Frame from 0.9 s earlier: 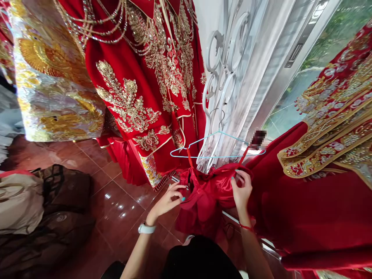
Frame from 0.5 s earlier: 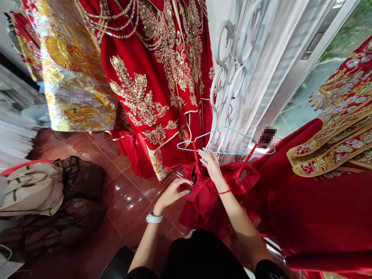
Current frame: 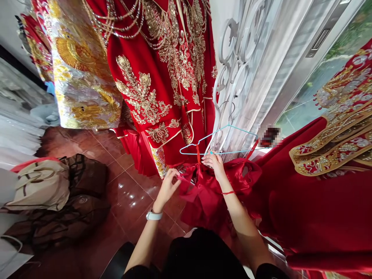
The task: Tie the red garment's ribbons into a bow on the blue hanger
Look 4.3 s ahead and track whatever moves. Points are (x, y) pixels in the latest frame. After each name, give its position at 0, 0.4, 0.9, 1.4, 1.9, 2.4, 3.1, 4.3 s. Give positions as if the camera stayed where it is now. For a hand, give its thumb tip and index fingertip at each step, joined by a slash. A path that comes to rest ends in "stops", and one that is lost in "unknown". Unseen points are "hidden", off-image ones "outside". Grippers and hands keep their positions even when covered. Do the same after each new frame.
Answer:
red dress with straps: (208, 194) (209, 194) (207, 192) (209, 193) (210, 193) (210, 190) (212, 190) (215, 190)
left hand: (181, 180)/(180, 179) (178, 167)/(180, 173) (184, 160)/(183, 153) (201, 154)/(200, 150) (197, 153)/(199, 151) (197, 150)/(196, 145) (196, 149)/(193, 153) (198, 148)/(195, 151)
right hand: (210, 152)/(208, 155) (210, 152)/(208, 155) (211, 154)/(209, 156) (211, 155)/(208, 157) (210, 154)/(208, 156) (243, 166)/(247, 160) (272, 175)/(284, 163) (262, 149)/(260, 136)

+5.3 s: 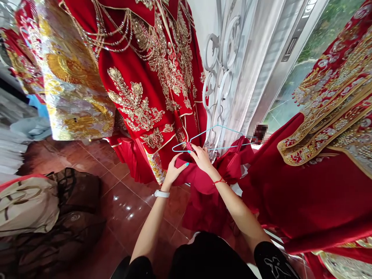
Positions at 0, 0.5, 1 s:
left hand: (187, 164)/(183, 154) (180, 155)/(178, 156) (199, 153)/(198, 150)
right hand: (190, 151)/(187, 145) (190, 152)/(187, 152) (196, 155)/(192, 156)

